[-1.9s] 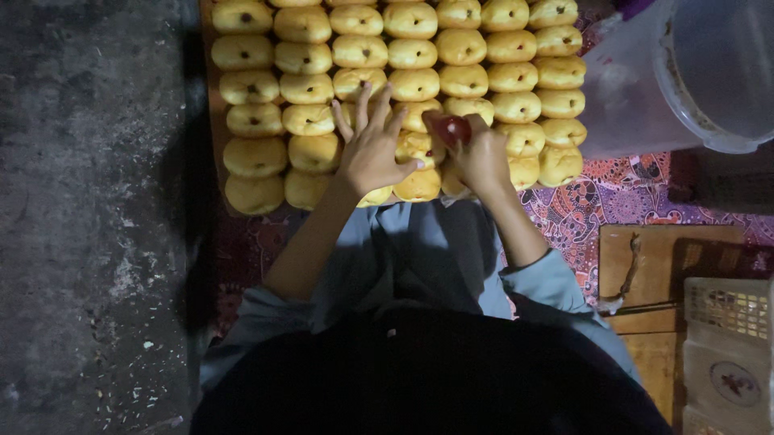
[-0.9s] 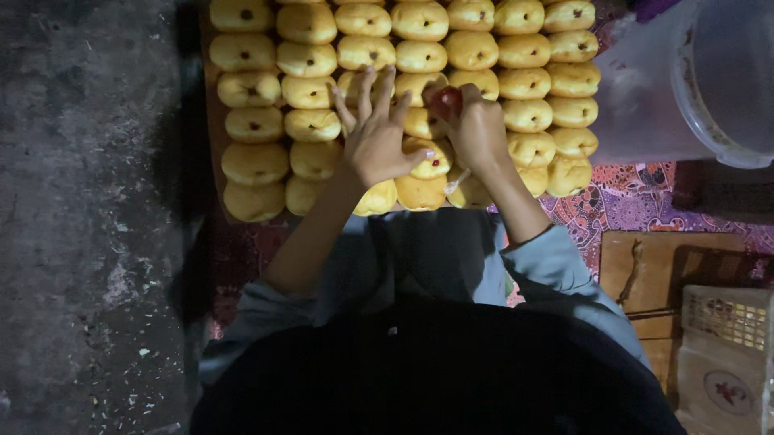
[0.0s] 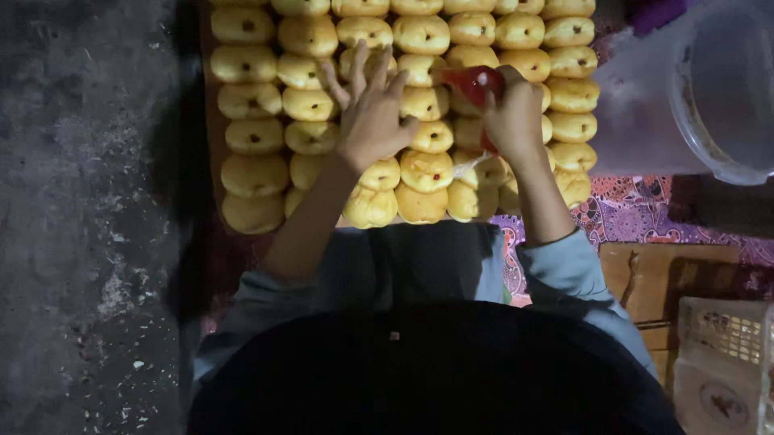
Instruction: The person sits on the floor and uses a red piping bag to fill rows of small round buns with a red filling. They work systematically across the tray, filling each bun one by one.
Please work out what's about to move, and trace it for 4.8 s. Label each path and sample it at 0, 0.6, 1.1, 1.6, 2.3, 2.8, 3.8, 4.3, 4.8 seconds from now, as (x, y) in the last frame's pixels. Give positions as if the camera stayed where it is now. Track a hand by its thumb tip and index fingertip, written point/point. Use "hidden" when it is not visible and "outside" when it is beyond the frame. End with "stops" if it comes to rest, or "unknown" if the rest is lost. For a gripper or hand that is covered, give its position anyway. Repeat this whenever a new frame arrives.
red piping bag: (480, 87) (458, 81) (480, 84) (475, 51) (457, 52) (481, 49) (507, 43) (469, 17) (459, 28)
left hand: (411, 123)/(402, 75) (407, 107)/(406, 62) (407, 102)/(406, 62) (407, 91)/(399, 40) (405, 89)/(402, 37) (405, 84)/(400, 31) (414, 64)/(408, 15) (414, 54)/(411, 4) (411, 53)/outside
right hand: (483, 76)/(491, 79) (460, 86)/(477, 87) (488, 76)/(492, 81) (480, 45)/(492, 48) (450, 45)/(469, 58) (487, 42)/(493, 46) (501, 31)/(506, 17) (453, 25)/(470, 4) (465, 4)/(479, 16)

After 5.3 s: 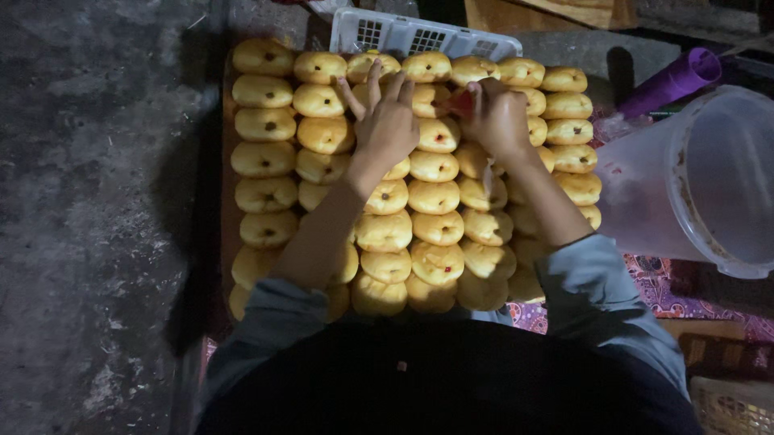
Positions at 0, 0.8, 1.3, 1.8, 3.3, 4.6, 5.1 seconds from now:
red piping bag: (463, 105) (455, 62) (454, 64) (462, 63) (352, 353) (345, 338) (346, 334)
left hand: (407, 120)/(405, 80) (415, 94)/(418, 56) (414, 95)/(419, 63) (412, 96)/(416, 60) (275, 345)/(281, 337) (288, 310)/(295, 295) (274, 306)/(281, 290)
right hand: (472, 87)/(477, 91) (458, 44)/(460, 50) (454, 37)/(459, 47) (472, 33)/(474, 53) (343, 353)/(342, 346) (334, 330)/(334, 345) (336, 330)/(335, 344)

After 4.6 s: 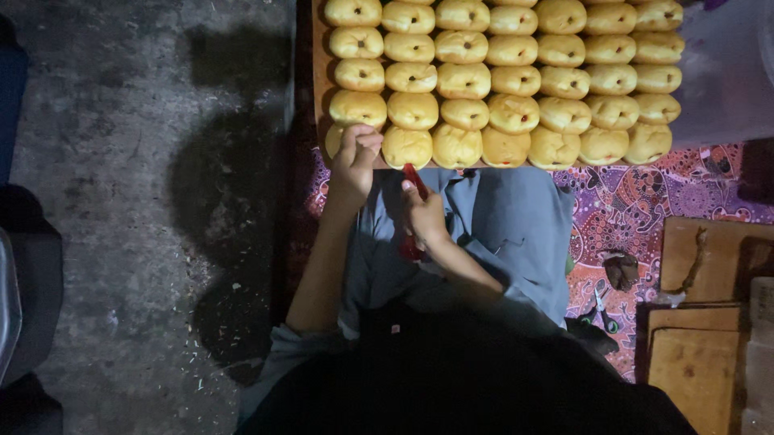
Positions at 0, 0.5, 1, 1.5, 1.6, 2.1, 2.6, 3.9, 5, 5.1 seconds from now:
red piping bag: (416, 191) (417, 187) (435, 164) (432, 129) (428, 125) (435, 128) (441, 127) (409, 101) (418, 58) (420, 58)
left hand: (366, 145)/(373, 131) (354, 137)/(360, 124) (354, 134)/(359, 121) (368, 140)/(370, 115) (371, 138)/(373, 114) (360, 136)/(362, 108) (340, 119)/(338, 93) (352, 65)/(356, 36) (354, 47)/(356, 15) (354, 49)/(357, 14)
right hand: (406, 181)/(405, 196) (408, 181)/(405, 196) (435, 167)/(437, 171) (422, 129)/(445, 139) (415, 125)/(435, 134) (428, 131)/(449, 141) (435, 134)/(447, 125) (403, 112)/(430, 114) (413, 53)/(435, 73) (420, 61)/(436, 69)

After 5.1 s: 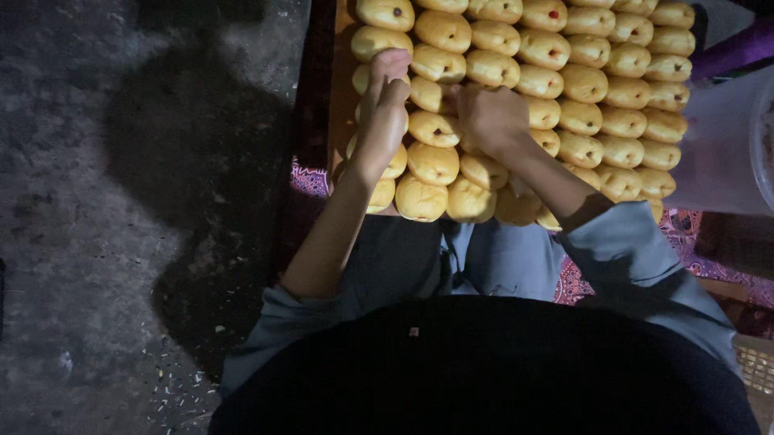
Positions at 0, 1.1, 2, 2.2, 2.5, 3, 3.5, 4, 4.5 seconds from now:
red piping bag: (455, 99) (472, 72) (582, 279) (580, 300) (589, 292) (617, 302) (660, 313) (691, 303) (677, 319)
left hand: (401, 86)/(408, 53) (400, 69)/(409, 41) (542, 321)/(544, 319) (539, 309)/(530, 310) (542, 305)/(532, 301) (594, 302)/(581, 301) (652, 317)/(636, 309) (641, 325)/(616, 331) (650, 317)/(655, 307)
right hand: (456, 103)/(468, 111) (462, 50)/(477, 79) (620, 251)/(613, 250) (628, 310)/(617, 273) (581, 315)/(618, 269) (624, 347)/(603, 289) (654, 320)/(639, 310) (697, 325)/(686, 328) (678, 324)/(661, 313)

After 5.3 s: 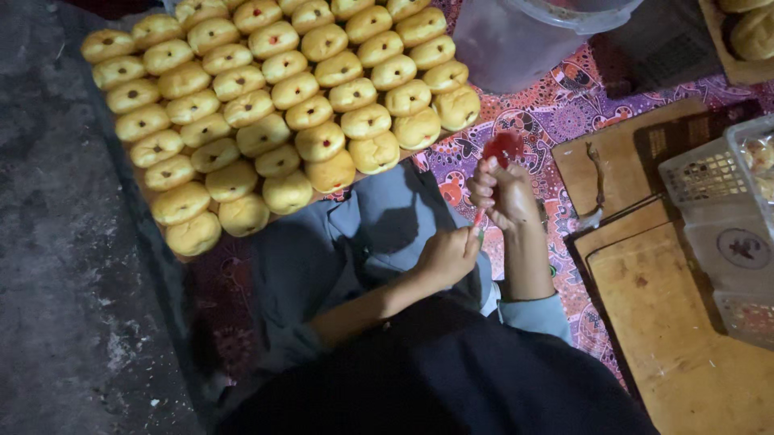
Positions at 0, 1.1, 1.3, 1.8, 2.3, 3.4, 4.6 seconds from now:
red piping bag: (501, 153) (430, 150) (360, 145) (249, 110) (229, 107) (241, 95) (224, 72)
left hand: (477, 234)/(471, 243) (455, 261)/(449, 253) (383, 251)/(376, 249) (175, 137)/(171, 120) (137, 127)/(125, 111) (88, 147)/(79, 132) (88, 163)/(75, 151)
right hand: (492, 156)/(488, 173) (408, 166)/(412, 151) (352, 169)/(359, 150) (246, 128)/(243, 99) (223, 120)/(246, 106) (233, 110)/(244, 89) (216, 89)/(239, 68)

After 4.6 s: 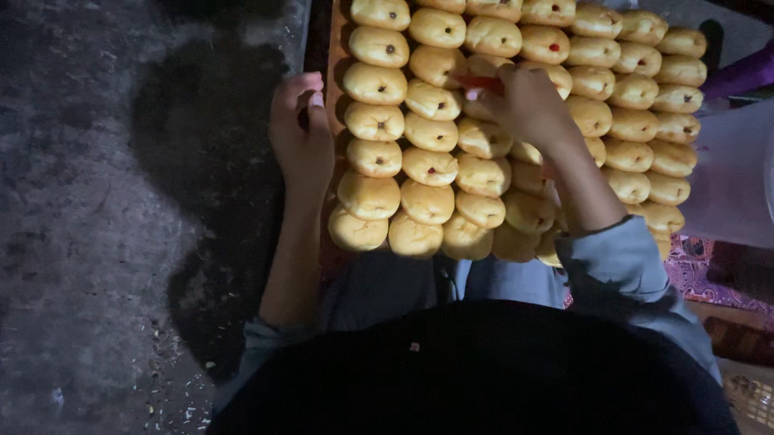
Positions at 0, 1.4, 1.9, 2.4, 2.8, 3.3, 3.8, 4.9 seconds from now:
red piping bag: (485, 86) (496, 77) (495, 29) (492, 30) (498, 35) outside outside (720, 153)
left hand: (313, 98)/(313, 80) (291, 104)/(291, 85) (283, 106)/(286, 85) (279, 107)/(282, 88) (280, 106)/(281, 88) (274, 115)/(276, 96) (270, 112)/(275, 96) (285, 183)/(282, 170)
right hand: (469, 98)/(497, 89) (488, 85)/(504, 85) (486, 34)/(490, 37) (478, 38)/(492, 37) (496, 14)/(511, 51) outside outside (697, 178)/(688, 169)

